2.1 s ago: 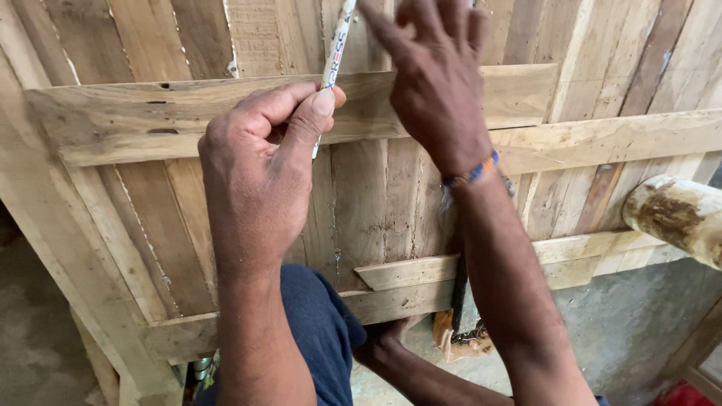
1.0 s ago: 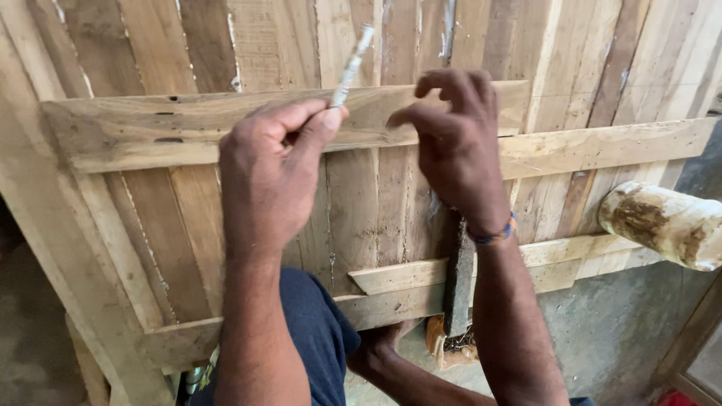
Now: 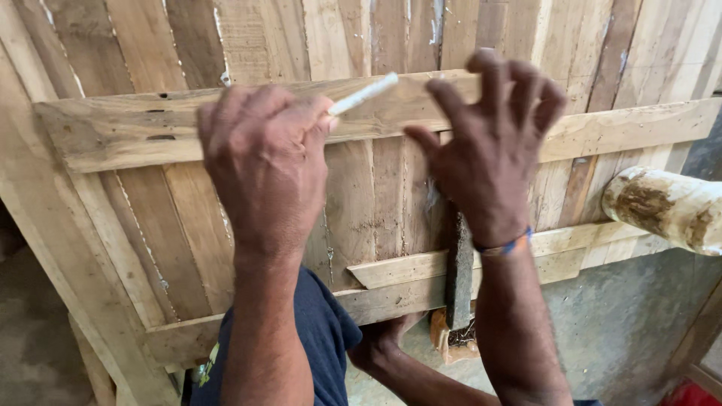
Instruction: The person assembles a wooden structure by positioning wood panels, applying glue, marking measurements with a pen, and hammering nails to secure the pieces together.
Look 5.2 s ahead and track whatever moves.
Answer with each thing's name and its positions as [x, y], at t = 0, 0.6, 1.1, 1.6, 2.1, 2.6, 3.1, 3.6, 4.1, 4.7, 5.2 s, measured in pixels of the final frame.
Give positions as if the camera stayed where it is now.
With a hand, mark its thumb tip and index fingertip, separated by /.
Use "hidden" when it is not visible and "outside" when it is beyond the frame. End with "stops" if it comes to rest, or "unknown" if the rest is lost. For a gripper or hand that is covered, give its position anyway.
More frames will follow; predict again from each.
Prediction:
white marker pen: [336, 109] [332, 92] [325, 95] [388, 138] [505, 253] [506, 249] [503, 247] [508, 247] [514, 238] [520, 244] [516, 245]
left hand: [330, 106]/[324, 98] [333, 102]/[319, 88] [324, 106]/[310, 96] [382, 154]/[381, 147] [506, 264]/[494, 254] [503, 263]/[494, 252] [501, 257]/[492, 248] [504, 254]/[489, 249] [487, 228]/[488, 232] [507, 252]/[500, 241] [501, 246]/[500, 241]
right hand: [399, 132]/[430, 81] [373, 100]/[400, 66] [361, 176]/[384, 116] [623, 292]/[619, 263] [543, 313]/[544, 296] [535, 302]/[537, 285] [528, 297]/[530, 281] [519, 292]/[521, 274] [499, 282]/[498, 261] [483, 269]/[479, 249] [485, 272]/[484, 252]

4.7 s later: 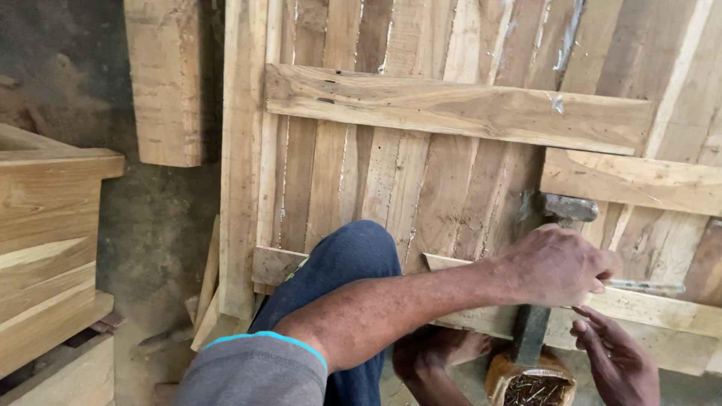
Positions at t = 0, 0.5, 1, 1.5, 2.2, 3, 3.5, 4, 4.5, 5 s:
white marker pen: [623, 284] [621, 292] [636, 310] [646, 314] [664, 333] [626, 315] [625, 318] [613, 302] [620, 291] [648, 300]
left hand: [603, 288]/[597, 276] [600, 288]/[602, 284] [605, 314]/[613, 306] [617, 328]/[619, 323] [637, 346]/[622, 332] [613, 333]/[606, 324] [615, 335]/[610, 323] [596, 324]/[596, 310] [612, 318]/[611, 303] [630, 328]/[635, 312]
right hand: [582, 330]/[582, 309] [580, 325]/[584, 306] [574, 337]/[579, 328] [589, 339]/[593, 332] [601, 354]/[608, 346] [590, 347]/[592, 337] [596, 351]/[616, 349] [581, 332]/[601, 332] [591, 316]/[614, 307] [605, 314]/[625, 313]

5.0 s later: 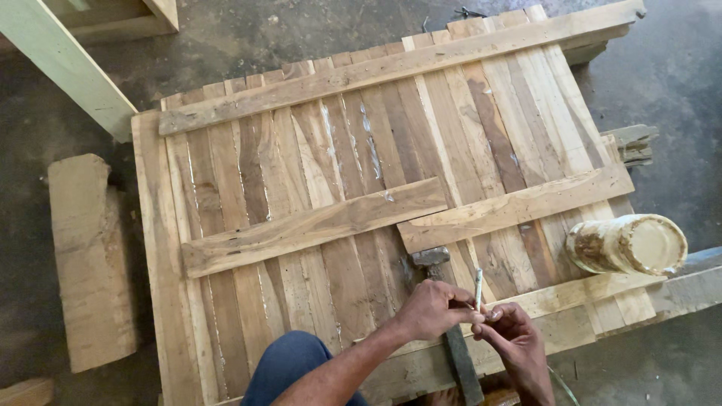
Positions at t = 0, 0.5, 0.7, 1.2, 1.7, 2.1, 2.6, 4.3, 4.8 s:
white marker pen: [478, 295] [385, 202] [365, 192] [347, 189] [337, 191] [351, 191] [356, 194] [445, 267] [465, 290]
dark-handled hammer: [451, 327] [451, 327] [451, 327] [457, 313] [464, 288] [462, 311] [477, 312] stops
stained white glue container: [626, 245] [626, 245] [626, 245] [626, 245] [626, 245] [626, 245] [626, 245] [626, 245] [658, 292]
left hand: [479, 320]/[480, 309] [393, 219]/[397, 221] [371, 200]/[375, 202] [349, 190]/[353, 191] [336, 190]/[340, 195] [348, 188]/[351, 194] [362, 198]/[358, 189] [450, 274]/[449, 268] [471, 302]/[469, 295]
right hand: [482, 326]/[492, 318] [422, 316]/[436, 282] [425, 313]/[442, 277] [443, 306]/[460, 282] [456, 290]/[469, 260] [451, 316]/[467, 285] [468, 328]/[489, 296] [533, 285]/[609, 259] unknown

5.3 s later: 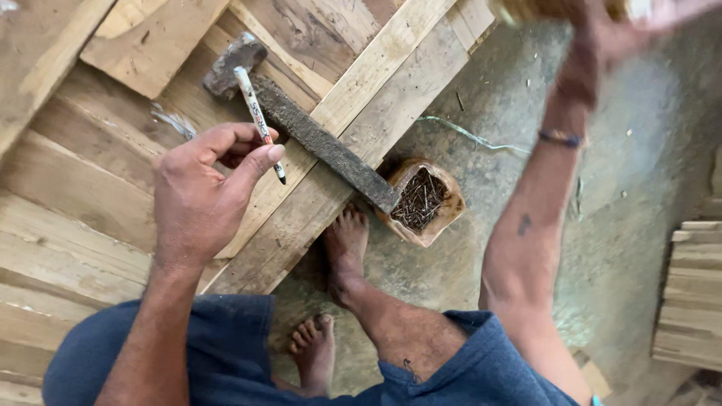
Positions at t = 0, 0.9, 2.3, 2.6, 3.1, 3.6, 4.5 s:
white marker pen: [261, 124] [344, 153] [496, 121] [496, 121] [496, 121] [496, 121] hidden
dark-handled hammer: [302, 130] [302, 130] [361, 119] [502, 154] [486, 154] [419, 107] hidden
stained white glue container: [564, 7] [594, 107] stops
left hand: [275, 146]/[269, 130] [362, 176]/[359, 162] [285, 146]/[279, 122] [171, 163]/[164, 144] [94, 347]/[89, 350] outside outside
right hand: outside [384, 189]/[412, 151] [392, 194]/[428, 149] [480, 192]/[522, 175] [475, 178]/[510, 162] [394, 106]/[399, 93] [395, 102]/[395, 99]

